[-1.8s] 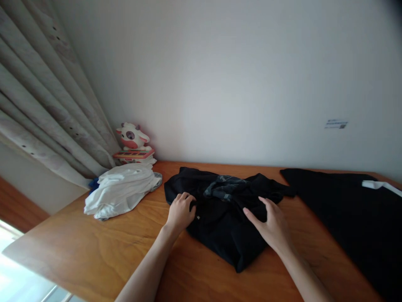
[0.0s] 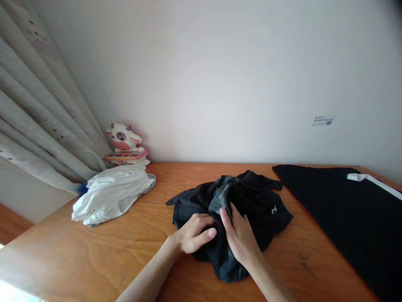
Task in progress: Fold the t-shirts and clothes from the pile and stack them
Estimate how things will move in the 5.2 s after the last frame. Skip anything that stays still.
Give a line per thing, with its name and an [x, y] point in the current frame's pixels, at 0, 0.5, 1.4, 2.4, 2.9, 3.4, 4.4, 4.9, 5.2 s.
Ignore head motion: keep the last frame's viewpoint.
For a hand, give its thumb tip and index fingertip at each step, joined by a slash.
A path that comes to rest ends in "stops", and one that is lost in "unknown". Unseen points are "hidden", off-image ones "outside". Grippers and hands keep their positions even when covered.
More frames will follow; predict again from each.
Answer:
black t-shirt with marbled band: [225, 211] [209, 232] [220, 220] [221, 224] [221, 225] [229, 227] [226, 224] stops
left hand: [215, 230]/[215, 237] [187, 192]/[191, 200] [202, 211]/[201, 203] [196, 216]/[194, 224] [207, 219]/[207, 209] [204, 212]/[205, 208] [188, 199]/[187, 197] [181, 196]/[175, 195] [176, 197]/[172, 193]
right hand: [220, 214]/[224, 203] [236, 234]/[217, 236] [237, 213]/[237, 209] [240, 221]/[230, 213] [232, 216]/[235, 215] [318, 180]/[319, 183] [240, 203]/[244, 195] [241, 205]/[246, 196] [243, 205]/[249, 196]

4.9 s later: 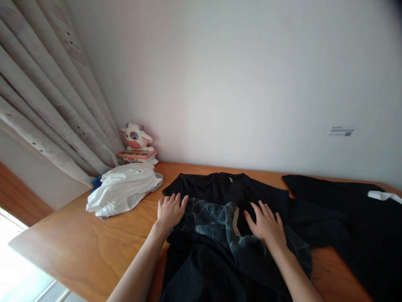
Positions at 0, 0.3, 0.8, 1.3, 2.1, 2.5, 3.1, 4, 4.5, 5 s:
black t-shirt with marbled band: [227, 231] [227, 230] [230, 230] [230, 236] [236, 222] [233, 236] [228, 216] [231, 244] [231, 242] [227, 238]
left hand: [186, 198]/[180, 196] [181, 198]/[178, 194] [173, 199]/[170, 195] [190, 239]/[174, 251] [159, 205]/[157, 203] outside/[176, 250] [175, 202]/[175, 197] [167, 219]/[163, 229] [177, 212]/[180, 207] [172, 202]/[172, 194]
right hand: [246, 212]/[252, 204] [249, 213]/[255, 204] [254, 216]/[257, 205] [283, 278]/[285, 267] [335, 244]/[325, 239] outside unknown

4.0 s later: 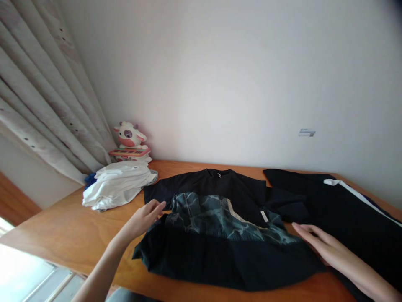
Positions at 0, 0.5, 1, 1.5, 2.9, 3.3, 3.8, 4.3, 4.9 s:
black t-shirt with marbled band: [220, 225] [220, 224] [217, 224] [215, 224] [217, 217] [217, 217] [214, 219] [214, 221] [211, 218]
left hand: [165, 206]/[162, 214] [174, 201]/[176, 197] [167, 195]/[167, 189] [167, 191]/[164, 185] [207, 183]/[204, 179] [200, 190]/[199, 186] [152, 191]/[144, 188] [152, 185]/[150, 185] [173, 165]/[168, 164]
right hand: [295, 228]/[290, 231] [282, 214]/[280, 210] [271, 193]/[272, 189] [286, 189]/[289, 191] [228, 185]/[233, 181] [229, 191]/[236, 184] [214, 192]/[217, 183] [205, 198]/[205, 191] [183, 191]/[180, 191]

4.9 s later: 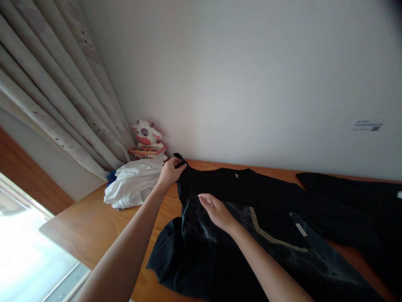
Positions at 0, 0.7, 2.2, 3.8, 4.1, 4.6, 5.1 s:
black t-shirt with marbled band: [234, 231] [234, 229] [244, 228] [242, 230] [241, 236] stops
left hand: [189, 166]/[184, 164] [226, 214]/[220, 198] [221, 187]/[217, 182] [231, 196]/[231, 190] [237, 210]/[239, 191] [236, 204]/[241, 203] [239, 204]/[239, 201]
right hand: [201, 197]/[196, 195] [226, 194]/[228, 187] [219, 208]/[227, 195] [338, 205]/[337, 207] [262, 240]/[258, 216] [283, 242]/[268, 219] [286, 221]/[278, 221]

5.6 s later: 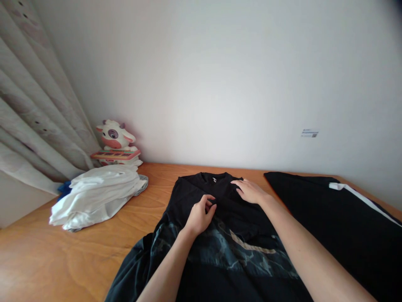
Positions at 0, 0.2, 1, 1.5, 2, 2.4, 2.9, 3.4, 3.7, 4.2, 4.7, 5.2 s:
left hand: [214, 206]/[215, 201] [214, 205]/[212, 200] [207, 198]/[211, 194] [202, 189]/[204, 189] [183, 182]/[187, 183] [199, 193]/[201, 189] [194, 230]/[199, 219] [215, 209]/[215, 203] [222, 200]/[221, 195] [222, 199]/[221, 198] [219, 199]/[219, 196] [217, 198]/[222, 197]
right hand: [238, 189]/[231, 184] [243, 185]/[238, 187] [220, 200]/[213, 197] [219, 202]/[214, 202] [218, 201]/[214, 202] [217, 202]/[214, 203] [220, 190]/[218, 191] [258, 236]/[247, 225] [276, 232]/[266, 230] [253, 186]/[250, 182] [249, 186]/[249, 182] [242, 249]/[233, 227]

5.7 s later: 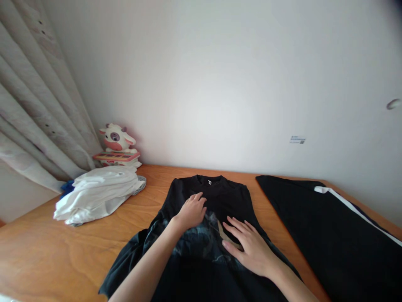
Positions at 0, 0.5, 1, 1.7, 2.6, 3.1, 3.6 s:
left hand: [205, 207]/[207, 201] [195, 198]/[185, 187] [203, 196]/[196, 184] [175, 185]/[178, 178] [193, 187]/[189, 181] [194, 193]/[193, 187] [198, 200]/[192, 191]
right hand: [225, 239]/[222, 226] [224, 209]/[225, 200] [226, 198]/[232, 190] [202, 193]/[207, 195] [204, 191]/[212, 185] unknown

